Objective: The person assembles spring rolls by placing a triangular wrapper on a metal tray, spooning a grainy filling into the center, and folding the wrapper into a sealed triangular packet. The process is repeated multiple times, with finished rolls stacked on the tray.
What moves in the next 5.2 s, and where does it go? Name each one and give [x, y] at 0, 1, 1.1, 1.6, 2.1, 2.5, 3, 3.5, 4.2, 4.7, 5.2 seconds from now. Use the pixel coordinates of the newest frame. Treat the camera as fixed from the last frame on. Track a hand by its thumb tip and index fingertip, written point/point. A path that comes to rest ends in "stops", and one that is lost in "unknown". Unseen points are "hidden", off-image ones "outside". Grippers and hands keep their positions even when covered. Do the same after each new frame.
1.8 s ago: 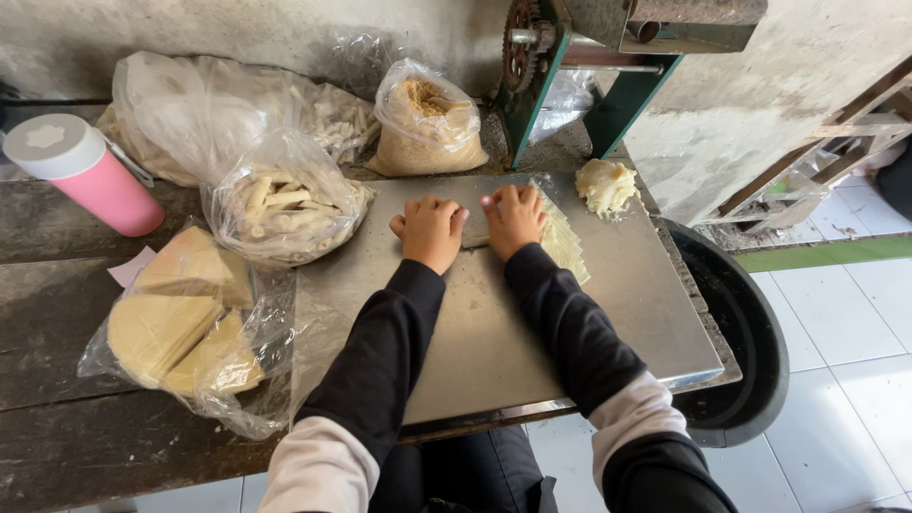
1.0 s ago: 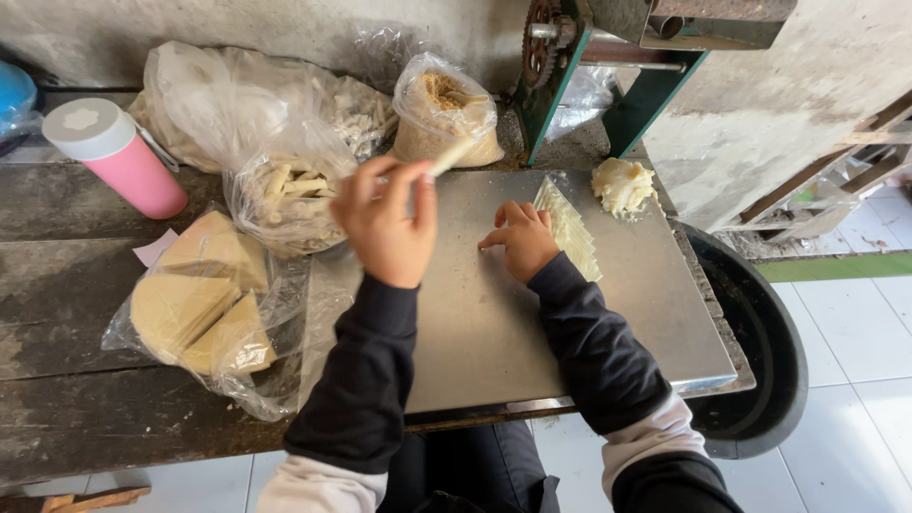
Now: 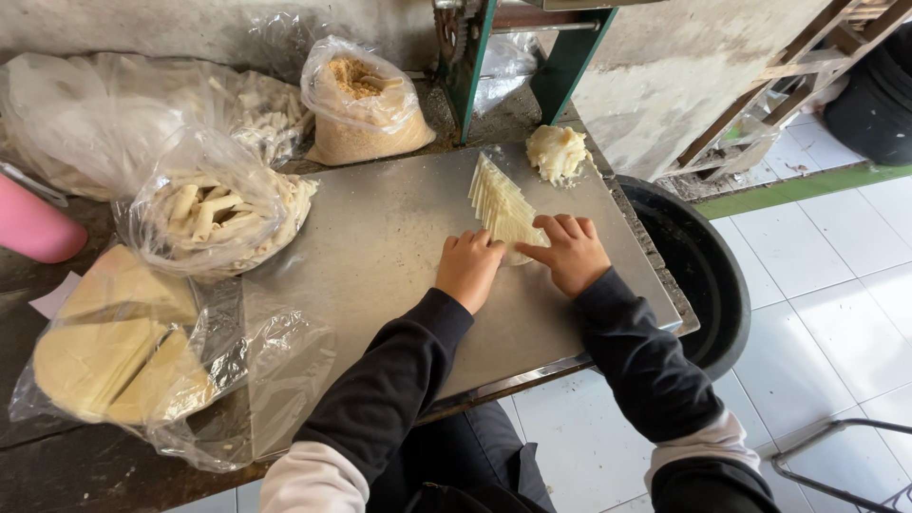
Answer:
triangular pastry wrapper: [517, 228] [424, 213] [427, 229] [422, 227] [419, 229] [424, 236] stops
translucent plastic spoon: hidden hidden hidden [378, 63] [390, 73] [430, 92] [452, 225] [441, 239] [454, 236] [407, 76] [386, 78]
left hand: [494, 259]/[498, 259] [401, 206]/[412, 227] [408, 219]/[401, 226] [409, 243]/[401, 227] [403, 243]/[398, 229] [407, 251]/[402, 239] [404, 255]/[398, 239] [404, 252]/[396, 237] [403, 248]/[396, 235] [396, 245]/[397, 232] [412, 244]/[404, 229]
right hand: [557, 255]/[517, 243] [427, 185]/[429, 175] [416, 144]/[429, 122] [394, 46]/[394, 49] [420, 52]/[410, 57] [477, 82]/[464, 85] [489, 207]/[478, 212] [473, 236]/[466, 238] [494, 238]/[484, 238] [449, 66]/[444, 65] [456, 237]/[461, 233]

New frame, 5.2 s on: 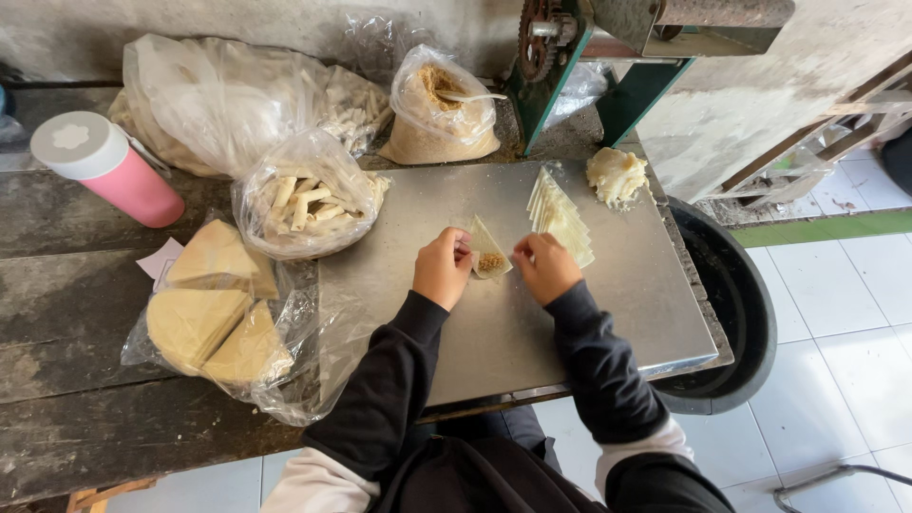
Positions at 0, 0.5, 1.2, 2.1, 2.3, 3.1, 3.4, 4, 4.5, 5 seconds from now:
right hand: [516, 254]/[519, 250] [514, 266]/[520, 263] [525, 266]/[521, 251] [497, 258]/[490, 250] [511, 268]/[488, 256] [485, 255]/[486, 252] [483, 256]/[487, 246] [482, 250]/[494, 248] [488, 251]/[491, 244] [487, 245]/[493, 238]

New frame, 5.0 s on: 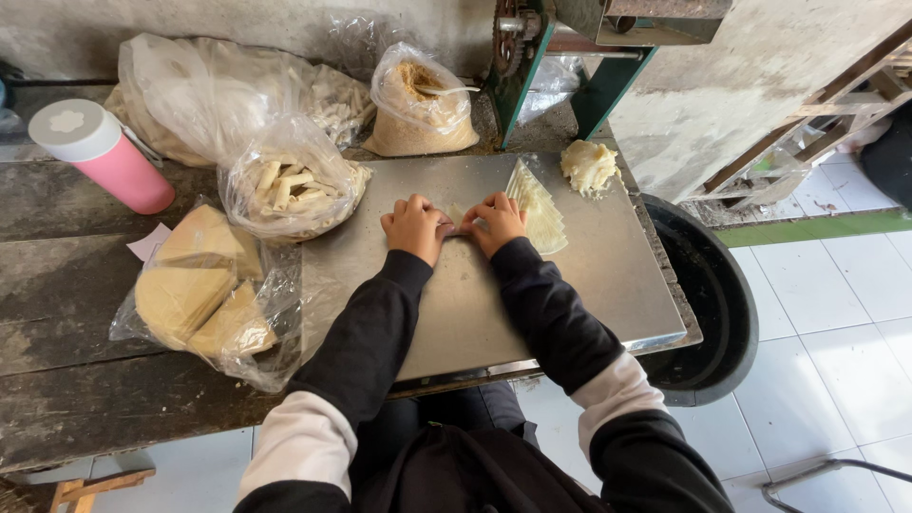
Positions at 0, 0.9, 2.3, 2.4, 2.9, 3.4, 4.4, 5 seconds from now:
triangular pastry wrapper: [544, 225] [544, 225] [544, 225] [544, 225] [536, 215] [535, 210] [490, 221] [468, 238]
left hand: [452, 230]/[447, 228] [443, 210]/[431, 194] [435, 220]/[445, 209] [492, 243]/[498, 238] [509, 244]/[517, 230] [514, 249]/[516, 236] [456, 211]/[467, 219] [452, 238]/[446, 236]
right hand: [463, 229]/[468, 223] [453, 206]/[467, 192] [525, 157]/[529, 153] [520, 202]/[523, 196] [530, 250]/[533, 239] [528, 246]/[530, 238] [487, 183]/[485, 179] [456, 71]/[470, 75]

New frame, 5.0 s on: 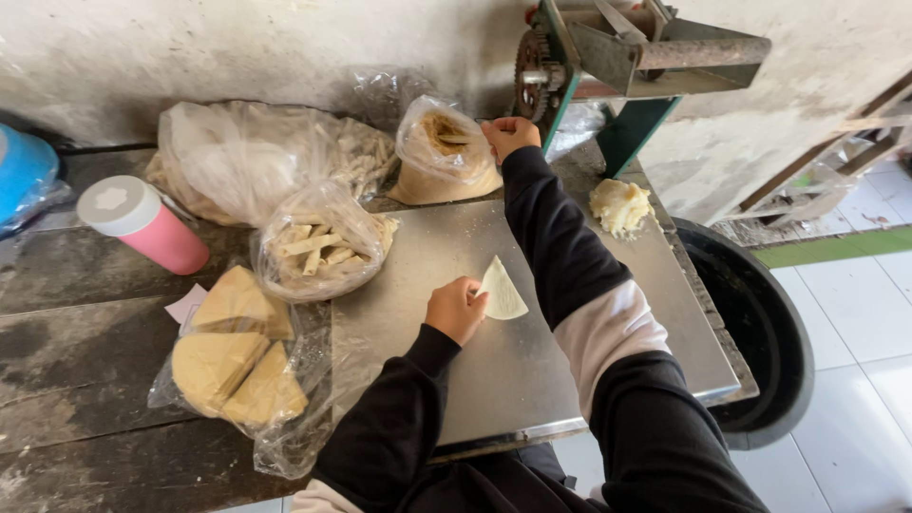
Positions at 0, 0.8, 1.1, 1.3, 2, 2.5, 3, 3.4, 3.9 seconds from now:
translucent plastic spoon: [465, 137] [449, 123] [466, 127] [480, 125] [520, 291] [517, 300] [520, 310] [530, 312] [536, 253]
right hand: [484, 123]/[498, 125] [459, 107]/[451, 110] [496, 111]/[483, 113] [520, 117]/[507, 116] [555, 277]/[541, 278] [542, 298]/[535, 295] [553, 314]/[547, 312] [559, 319]/[547, 316] [559, 255]/[555, 253]

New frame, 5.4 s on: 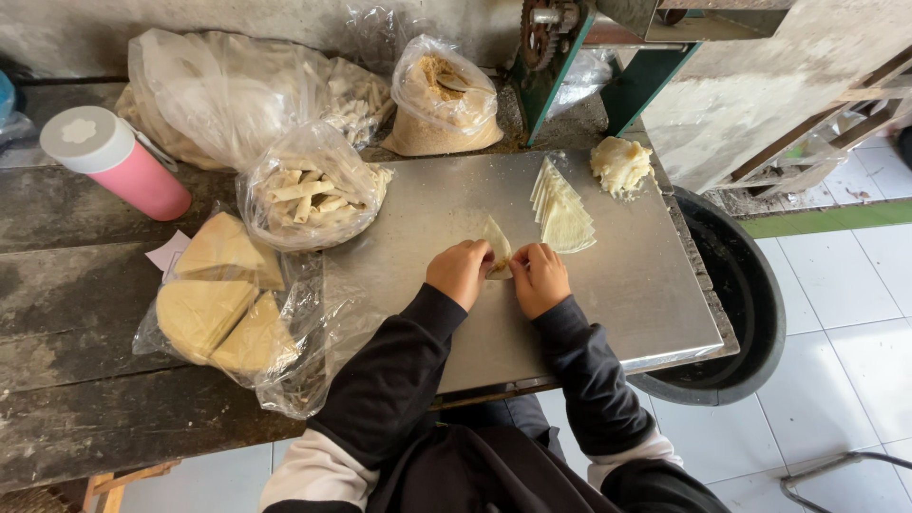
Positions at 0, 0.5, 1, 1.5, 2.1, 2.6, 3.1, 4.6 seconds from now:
left hand: [490, 261]/[486, 258] [488, 277]/[484, 268] [490, 261]/[484, 256] [491, 257]/[481, 257] [489, 248]/[481, 246] [486, 248]/[480, 247] [485, 253]/[485, 249] [343, 183]/[297, 162]
right hand: [513, 264]/[519, 260] [502, 274]/[498, 261] [499, 259]/[495, 254] [493, 256]/[503, 248] [495, 250]/[503, 244] [498, 248]/[505, 242] [500, 254]/[504, 243] [565, 183]/[572, 180]

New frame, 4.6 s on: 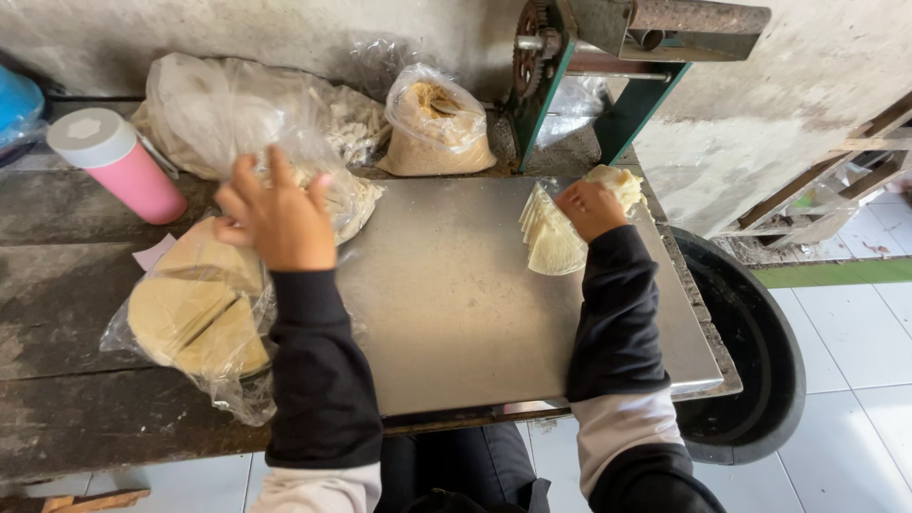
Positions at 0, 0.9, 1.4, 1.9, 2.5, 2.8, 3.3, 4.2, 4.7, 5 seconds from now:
triangular pastry wrapper: [557, 247] [574, 217] [500, 218] [488, 242] [479, 239] stops
translucent plastic spoon: [447, 104] [447, 104] [447, 104] [447, 104] [460, 107] [452, 87] [433, 83] [415, 89] [453, 77] [448, 91]
left hand: [321, 176]/[275, 151] [531, 251]/[546, 235] [459, 228]/[465, 230] [475, 251]/[461, 233] [463, 248]/[461, 231] [463, 247]/[461, 232] [461, 246]/[461, 229] [460, 247]/[461, 231] [459, 245]/[460, 231] [469, 245]/[461, 233]
right hand: [555, 201]/[562, 199] [577, 198]/[589, 199] [494, 210]/[498, 205] [497, 159]/[504, 152] [469, 119]/[489, 108] [463, 81]/[467, 77] [443, 45]/[444, 50] [420, 56]/[422, 61] [480, 45]/[478, 50] [471, 65]/[468, 70]

